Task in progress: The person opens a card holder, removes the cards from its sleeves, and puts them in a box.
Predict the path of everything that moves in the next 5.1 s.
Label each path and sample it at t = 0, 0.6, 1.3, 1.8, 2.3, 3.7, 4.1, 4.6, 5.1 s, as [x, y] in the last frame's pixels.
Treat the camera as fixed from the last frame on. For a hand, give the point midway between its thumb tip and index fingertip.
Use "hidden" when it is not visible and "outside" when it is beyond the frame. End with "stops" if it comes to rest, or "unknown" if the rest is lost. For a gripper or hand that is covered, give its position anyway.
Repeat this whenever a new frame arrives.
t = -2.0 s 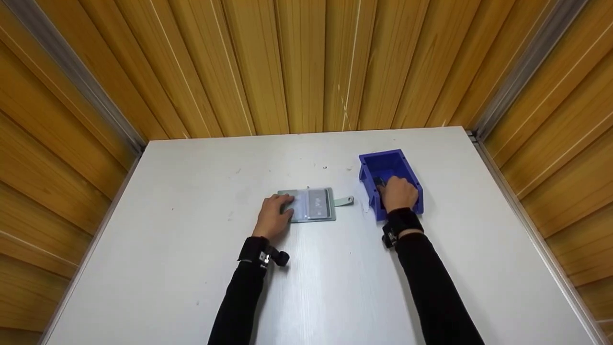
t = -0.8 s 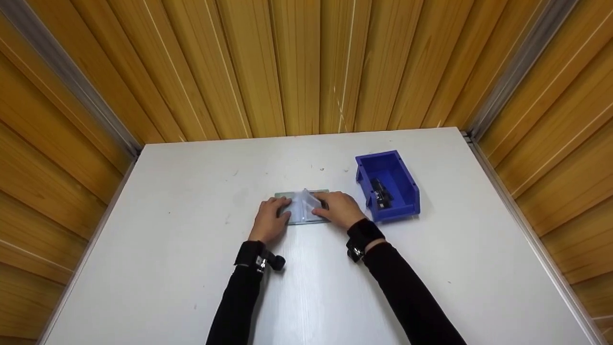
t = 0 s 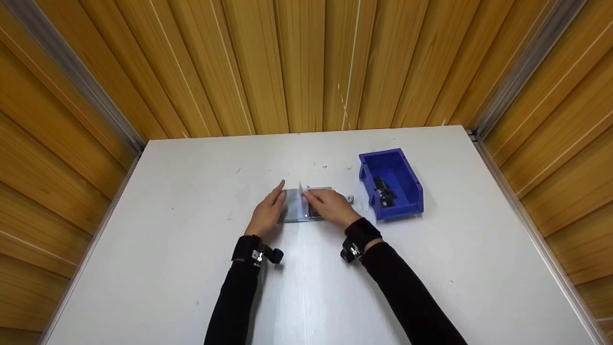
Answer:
left hand: [290, 192] [294, 205] [291, 204] [311, 205] [312, 200] [313, 201] stops
right hand: [311, 204] [314, 205] [328, 205] stops

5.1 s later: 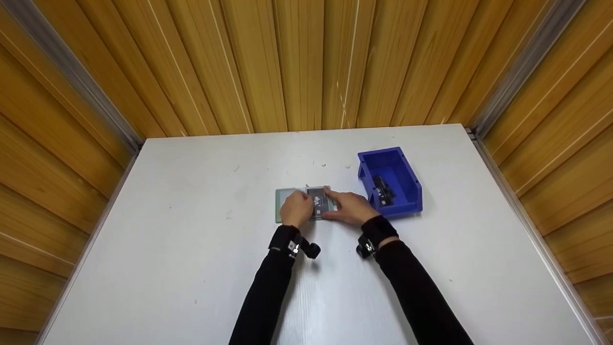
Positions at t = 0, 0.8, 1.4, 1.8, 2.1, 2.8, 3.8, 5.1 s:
black VIP card: [318, 202] [318, 202] [319, 202] [318, 201] [318, 202] [309, 201] [300, 190] [310, 190]
left hand: [314, 204] [311, 199] [312, 200] [310, 203] [312, 205] [306, 204] [295, 195] [308, 196]
right hand: [328, 205] [328, 205] [329, 205] [330, 205] [329, 205] [328, 206] [329, 206] [319, 188]

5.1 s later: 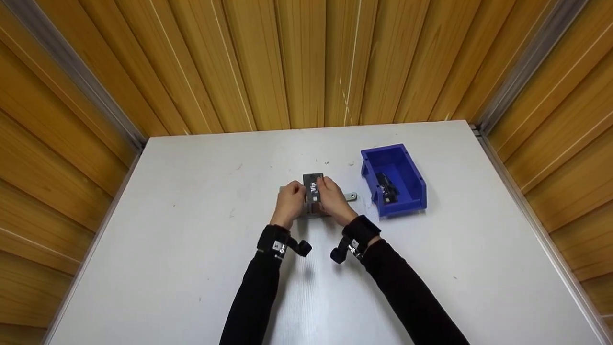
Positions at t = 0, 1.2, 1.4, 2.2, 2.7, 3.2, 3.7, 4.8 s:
black VIP card: [313, 188] [395, 166] [394, 167] [390, 178] hidden hidden hidden hidden
left hand: [311, 194] [299, 201] stops
right hand: [322, 186] [407, 165] [407, 167] [393, 183] [395, 187] [394, 173] [347, 174] [333, 204]

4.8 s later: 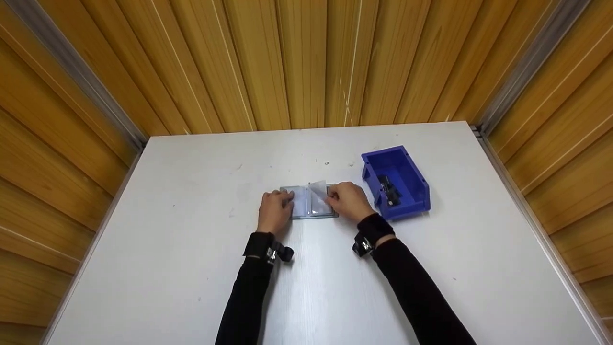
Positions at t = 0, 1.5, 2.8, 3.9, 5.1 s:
left hand: [298, 201] [297, 201] [314, 200] stops

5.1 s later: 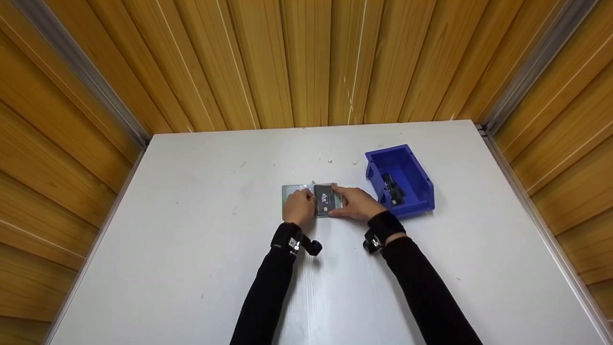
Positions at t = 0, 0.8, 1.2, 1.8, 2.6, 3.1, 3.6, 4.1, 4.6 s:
black VIP card: [325, 198] [317, 199] [306, 198] [309, 190] [315, 182] [315, 183] [321, 188] [323, 187] hidden
left hand: [319, 202] [311, 203] [301, 200] [303, 195] [308, 187] [308, 188] stops
right hand: [335, 202] [335, 202] [335, 202] [335, 202] [335, 202] [336, 192] [328, 181] [330, 182] unknown

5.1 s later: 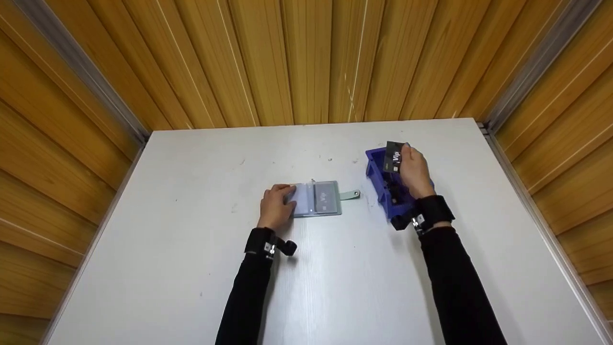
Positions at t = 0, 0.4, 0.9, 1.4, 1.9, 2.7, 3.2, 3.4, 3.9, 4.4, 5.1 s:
black VIP card: [396, 157] [394, 169] [395, 170] [392, 179] hidden hidden hidden hidden hidden hidden hidden
right hand: [406, 155] [407, 166] [409, 166] [401, 177] [398, 179] [397, 162] [347, 168] [335, 184] [328, 197] [337, 202] [313, 201]

